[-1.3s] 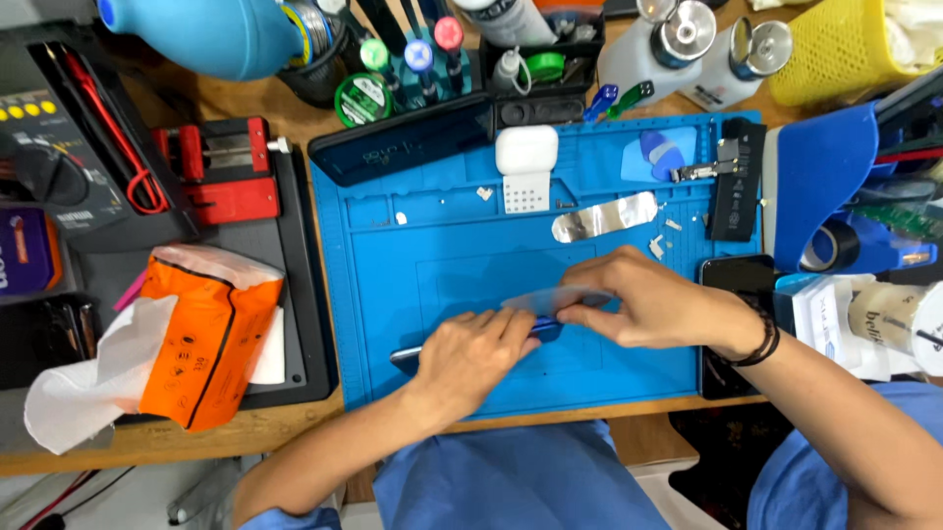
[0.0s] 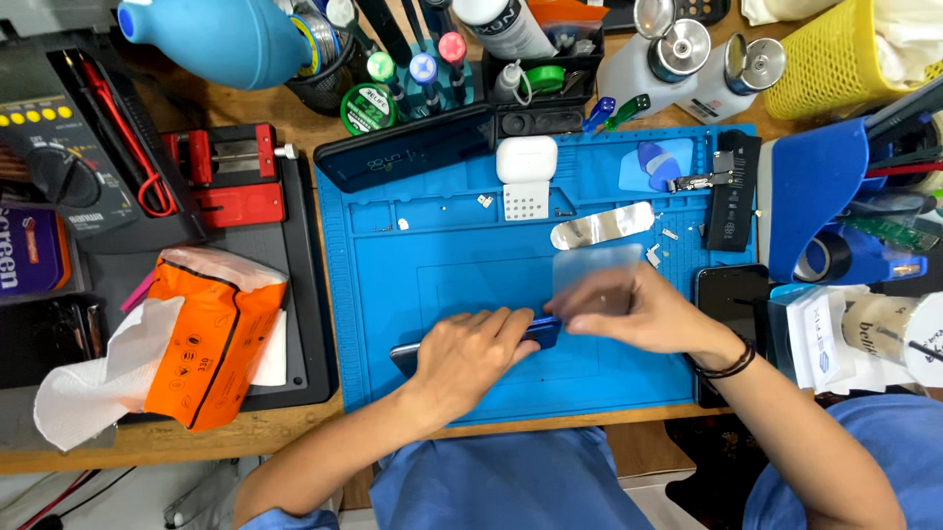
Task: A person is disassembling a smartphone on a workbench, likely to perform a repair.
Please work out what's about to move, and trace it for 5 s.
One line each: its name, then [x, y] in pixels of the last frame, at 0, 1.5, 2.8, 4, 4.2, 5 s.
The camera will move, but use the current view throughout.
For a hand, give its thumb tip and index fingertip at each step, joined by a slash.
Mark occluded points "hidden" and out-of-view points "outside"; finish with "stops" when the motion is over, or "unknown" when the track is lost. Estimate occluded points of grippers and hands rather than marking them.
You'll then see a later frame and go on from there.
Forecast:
translucent plastic pry card: [595, 280] [592, 299] [554, 292] [564, 304] [553, 310] [582, 275]
left hand: [533, 341]/[523, 320] [515, 366]/[478, 342] [517, 355]/[488, 330] [528, 356]/[488, 328] [523, 364]/[494, 331] [524, 347]/[507, 308]
right hand: [566, 321]/[553, 309] [565, 327]/[561, 336] [552, 311]/[551, 318] [549, 322]/[550, 327] [537, 323]/[545, 336] [557, 313]/[557, 316]

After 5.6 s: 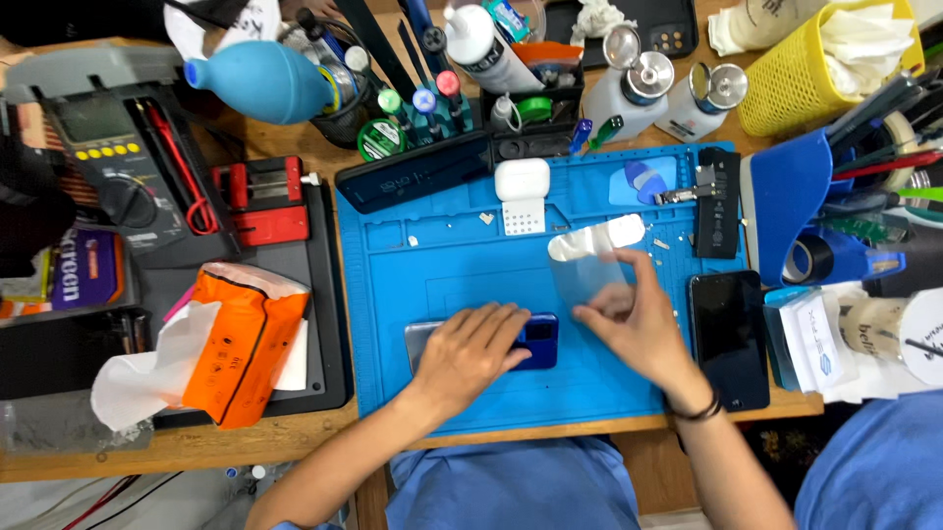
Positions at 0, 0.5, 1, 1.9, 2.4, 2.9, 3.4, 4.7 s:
blue smartphone body: [482, 344] [488, 349] [511, 323] [471, 294] [482, 306] [499, 317] [507, 323] [504, 328]
iridescent blue phone back cover: [482, 346] [487, 351] [511, 323] [471, 294] [482, 306] [499, 316] [507, 323] [532, 347]
left hand: [530, 347]/[525, 315] [529, 352]/[528, 326] [510, 287]/[491, 286] [444, 275]/[424, 287] [448, 283]/[441, 267] [475, 277]/[479, 268] [483, 276]/[487, 259] [484, 294]/[494, 246]
right hand: [578, 314]/[600, 263] [577, 312]/[627, 262] [528, 306]/[545, 259] [487, 340]/[513, 275] [489, 358]/[522, 299] [494, 300]/[516, 269] [491, 279]/[497, 243] [508, 299]/[535, 265]

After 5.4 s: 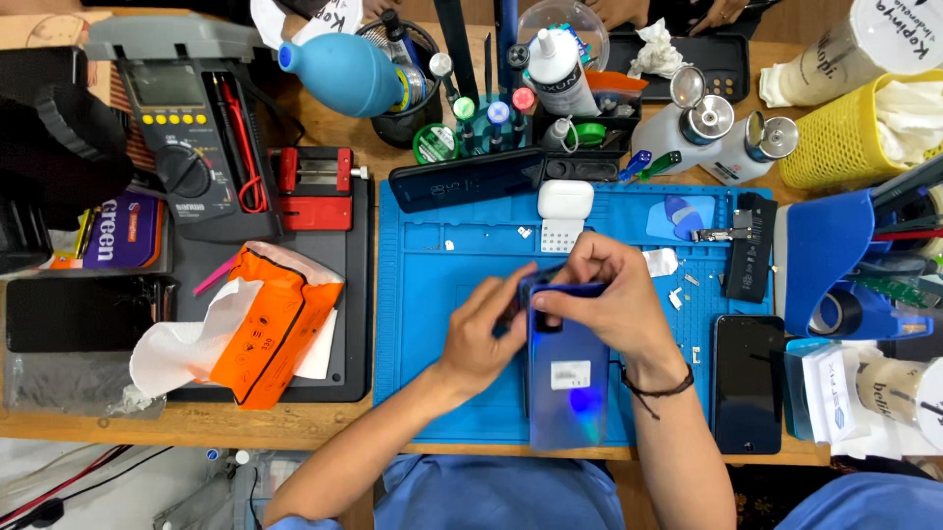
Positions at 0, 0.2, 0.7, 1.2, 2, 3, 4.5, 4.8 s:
blue smartphone body: [530, 346] [532, 347] [538, 353] [552, 362] [530, 339] [526, 349] stops
iridescent blue phone back cover: [569, 367] [575, 368] [582, 373] [597, 383] [580, 359] [570, 361] [565, 372] [567, 378]
left hand: [525, 305]/[528, 262] [525, 303]/[526, 263] [533, 316]/[539, 270] [547, 335]/[542, 280] [521, 305]/[514, 267] [525, 299]/[536, 299] [540, 315]/[541, 318] [535, 310]/[541, 315]
right hand: [529, 301]/[578, 287] [535, 298]/[553, 278] [539, 311]/[549, 292] [551, 313]/[573, 285] [556, 291]/[573, 269] [540, 299]/[553, 275] stops

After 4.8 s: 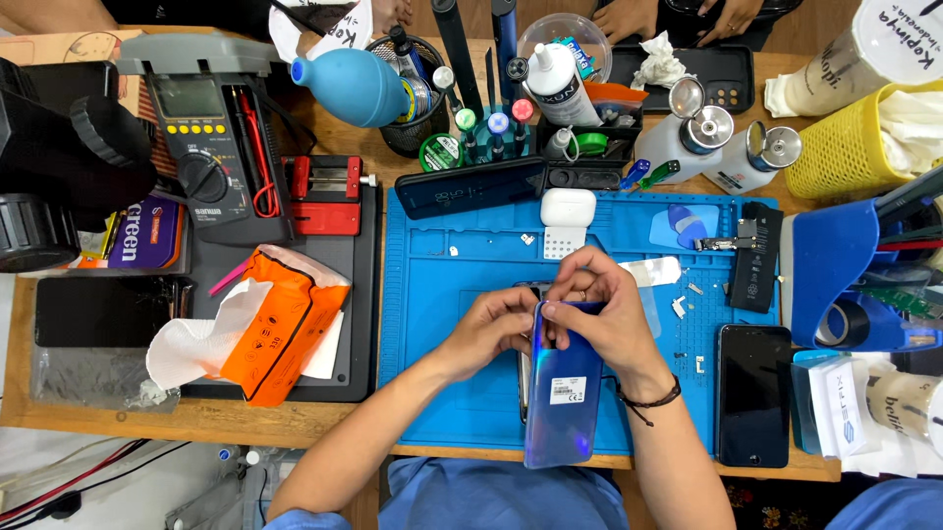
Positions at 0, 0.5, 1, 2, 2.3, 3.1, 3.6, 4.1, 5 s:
iridescent blue phone back cover: [566, 383] [559, 376] [564, 378] [560, 372] [560, 375] [557, 374] [556, 375] [553, 370] [508, 383]
left hand: [536, 316]/[542, 321] [539, 314]/[542, 316] [540, 305]/[546, 317] [533, 304]/[536, 304] [532, 313]/[534, 320] [541, 311]/[540, 319] [534, 317]/[536, 319] [511, 286]/[519, 303] [523, 338]/[530, 328]
right hand: [542, 310]/[559, 280] [539, 311]/[557, 280] [544, 306]/[564, 276] [551, 301]/[570, 272] [543, 310]/[558, 280] [544, 309]/[562, 278] [543, 307]/[562, 277] [549, 300]/[567, 273] [545, 320]/[541, 324]

